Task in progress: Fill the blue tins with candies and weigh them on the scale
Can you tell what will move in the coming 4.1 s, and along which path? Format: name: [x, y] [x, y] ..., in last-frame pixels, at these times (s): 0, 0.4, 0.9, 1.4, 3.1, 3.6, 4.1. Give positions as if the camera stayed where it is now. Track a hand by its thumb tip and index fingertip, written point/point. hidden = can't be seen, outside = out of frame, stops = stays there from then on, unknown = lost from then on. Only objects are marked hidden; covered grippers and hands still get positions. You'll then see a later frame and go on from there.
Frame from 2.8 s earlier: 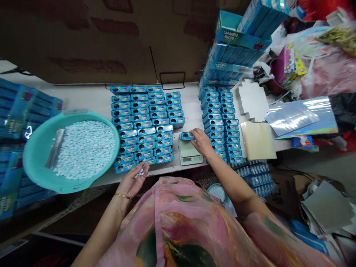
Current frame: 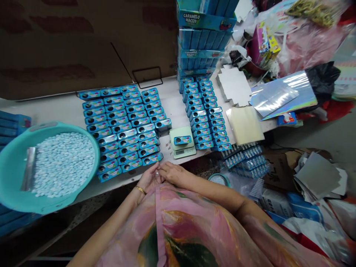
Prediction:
handful of pale blue candies: [157, 174] [166, 159] hidden hidden [60, 177] [159, 167] [163, 152]
left hand: [160, 163]/[166, 162] [166, 152]/[172, 151] [157, 160]/[168, 158] [158, 162]/[169, 161] [55, 175]/[55, 175] [164, 160]/[164, 164] [168, 144]/[172, 144]
right hand: [162, 177]/[159, 174] [180, 142]/[175, 140] [163, 177]/[160, 174] [163, 176]/[162, 174] [186, 144]/[181, 133] [164, 163]/[158, 160] [180, 142]/[178, 140]

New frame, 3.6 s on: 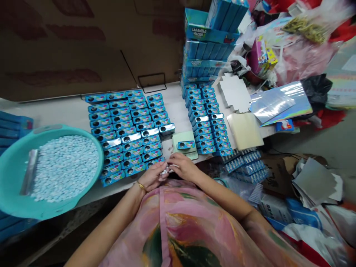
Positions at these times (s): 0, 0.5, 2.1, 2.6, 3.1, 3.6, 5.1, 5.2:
blue candy tin: [185, 145] [184, 145] [154, 92] stops
blue candy tin: [207, 150] [207, 150] [207, 150] [207, 150] [207, 150] hidden [184, 144] [184, 145]
handful of pale blue candies: [165, 171] [169, 156] hidden [147, 172] [141, 176] [136, 177] [156, 174] [157, 175]
left hand: [170, 164]/[170, 168] [173, 149]/[177, 148] unknown
right hand: [169, 167]/[164, 164] [184, 146]/[183, 144] [163, 89]/[160, 86] [184, 158]/[182, 158] [185, 160]/[181, 160] [168, 118]/[162, 117] [184, 149]/[181, 147] [180, 155]/[177, 151]

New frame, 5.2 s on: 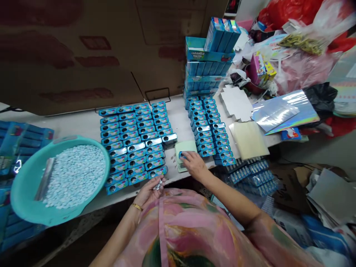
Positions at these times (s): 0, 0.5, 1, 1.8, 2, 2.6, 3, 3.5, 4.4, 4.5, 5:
blue candy tin: [185, 155] [188, 154] [188, 155] [180, 158] [180, 161] [184, 158] [189, 154] [189, 154] [183, 127] [179, 113] [171, 102]
handful of pale blue candies: [159, 185] [155, 187] [115, 182] [166, 168] [170, 166] [171, 165] [162, 175] [158, 180] [150, 181] [144, 182] [134, 189]
left hand: [160, 180]/[162, 176] [153, 181]/[157, 178] [113, 177]/[116, 173] [166, 162]/[169, 161] [169, 157]/[171, 158] [171, 158]/[174, 158] [161, 169]/[165, 166] [159, 175]/[162, 170] [150, 176]/[153, 169] [145, 178]/[147, 172] [135, 186]/[137, 178]
right hand: [181, 164]/[178, 161] [190, 172]/[188, 167] [196, 157]/[198, 147] [184, 162]/[181, 152] [183, 165]/[177, 158] [188, 161]/[186, 152] [194, 157]/[194, 149] [217, 153]/[215, 150] [184, 130]/[184, 122] [181, 116]/[181, 109] [182, 108]/[179, 102]

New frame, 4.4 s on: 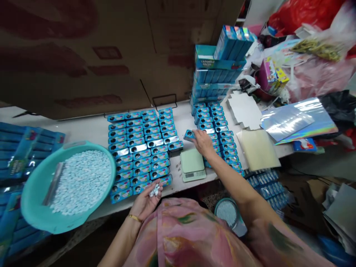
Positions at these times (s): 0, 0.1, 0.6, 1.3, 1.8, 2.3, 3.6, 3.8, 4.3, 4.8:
blue candy tin: [190, 136] [187, 121] [179, 109] stops
blue candy tin: [211, 163] [211, 163] [211, 163] [212, 163] [193, 164] [194, 163] [192, 163] [191, 163] [195, 163] [192, 164]
handful of pale blue candies: [155, 191] [150, 192] [139, 199] [157, 191] [157, 195] [155, 196] [182, 164] [183, 163] [182, 164] [167, 177]
left hand: [156, 186]/[159, 179] [151, 188]/[153, 182] [140, 196]/[142, 187] [158, 186]/[161, 181] [158, 190]/[161, 184] [156, 190]/[159, 183] [189, 164]/[190, 160] [189, 165]/[191, 159] [189, 162]/[191, 159] [170, 172]/[171, 167]
right hand: [192, 139]/[192, 131] [189, 124]/[188, 117] [189, 115]/[187, 109] [216, 167]/[213, 166] [195, 166]/[192, 162] [210, 165]/[209, 158] [192, 163]/[189, 161] [193, 163]/[189, 160] [203, 163]/[199, 161] [193, 163]/[187, 161]

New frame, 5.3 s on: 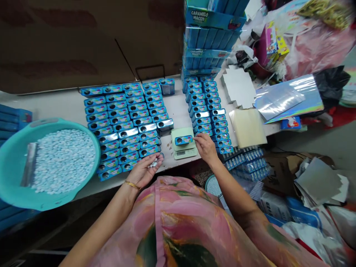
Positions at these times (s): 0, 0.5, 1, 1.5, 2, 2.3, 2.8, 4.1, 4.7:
blue candy tin: [184, 140] [184, 140] [183, 140] [183, 140] [182, 140] [183, 139] [181, 116] [168, 89] [168, 89]
blue candy tin: [204, 133] [204, 133] [204, 133] [204, 133] [204, 133] [204, 133] [204, 133] [203, 136] [185, 142]
handful of pale blue candies: [154, 164] [156, 170] [158, 166] [159, 163] [161, 160] [136, 172] [127, 173] [141, 175] [144, 177]
left hand: [156, 158]/[158, 154] [158, 165]/[160, 159] [160, 163]/[163, 156] [173, 158]/[177, 146] [162, 157]/[164, 147] [139, 165]/[140, 158] [129, 169]/[130, 161] [143, 171]/[144, 162] [144, 173]/[147, 163]
right hand: [197, 141]/[192, 139] [193, 144]/[191, 134] [184, 147]/[181, 137] [172, 158]/[168, 157] [184, 137]/[181, 136] [186, 145]/[184, 132] [186, 121]/[183, 112] [206, 139]/[203, 139] [198, 144]/[195, 139]

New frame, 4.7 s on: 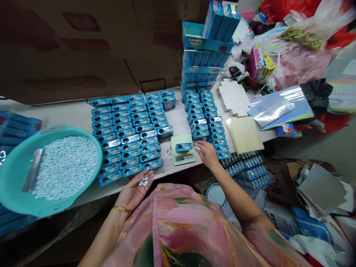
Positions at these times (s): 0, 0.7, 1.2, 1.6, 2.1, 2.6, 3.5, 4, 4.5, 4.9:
blue candy tin: [184, 147] [185, 147] [176, 152] [180, 151] [183, 146] [184, 146] [182, 145] [179, 151] [180, 150] [184, 144]
handful of pale blue candies: [144, 182] [144, 179] [163, 161] [169, 157] [160, 160] [150, 169] [159, 165] [167, 157] [167, 157] [156, 160]
left hand: [144, 177]/[147, 168] [142, 173]/[147, 167] [160, 152]/[166, 151] [167, 149]/[172, 148] [161, 154]/[164, 152] [150, 164]/[153, 160] [158, 160]/[162, 157] [167, 150]/[170, 148] [168, 149]/[170, 149] [157, 153]/[160, 151]
right hand: [196, 149]/[193, 145] [191, 150]/[191, 139] [181, 156]/[177, 147] [182, 157]/[178, 151] [187, 148]/[186, 142] [199, 146]/[198, 142] [185, 150]/[183, 142] [184, 156]/[178, 148] [185, 156]/[180, 147] [187, 146]/[186, 139]

